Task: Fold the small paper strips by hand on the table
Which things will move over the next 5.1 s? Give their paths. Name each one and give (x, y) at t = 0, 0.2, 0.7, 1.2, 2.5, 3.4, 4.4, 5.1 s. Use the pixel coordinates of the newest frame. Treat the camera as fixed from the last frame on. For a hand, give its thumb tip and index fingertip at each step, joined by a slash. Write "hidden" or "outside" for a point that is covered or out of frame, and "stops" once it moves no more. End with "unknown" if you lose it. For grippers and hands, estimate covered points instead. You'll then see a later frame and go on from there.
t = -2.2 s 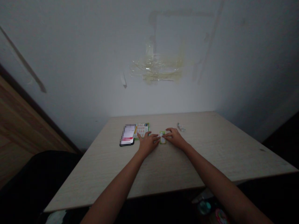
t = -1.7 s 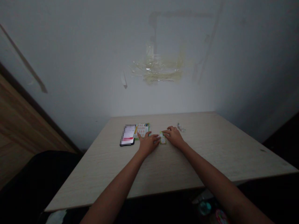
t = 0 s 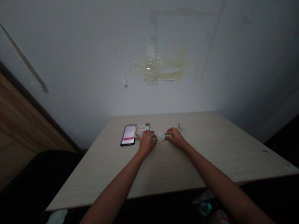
left hand: (156, 138)/(156, 138) (156, 139)/(157, 138) (154, 137)/(156, 138) (155, 137)/(156, 139) (155, 138)/(155, 138) (157, 139)/(158, 138) (164, 143)/(165, 139) (164, 143)/(165, 140)

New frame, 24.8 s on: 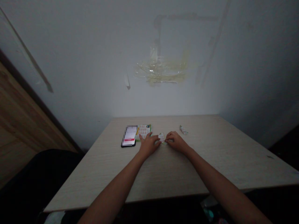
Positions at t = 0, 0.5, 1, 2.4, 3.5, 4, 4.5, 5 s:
left hand: (161, 142)/(161, 140) (158, 142)/(159, 138) (158, 142)/(159, 138) (157, 141)/(156, 139) (156, 141)/(156, 141) (156, 139)/(156, 141) stops

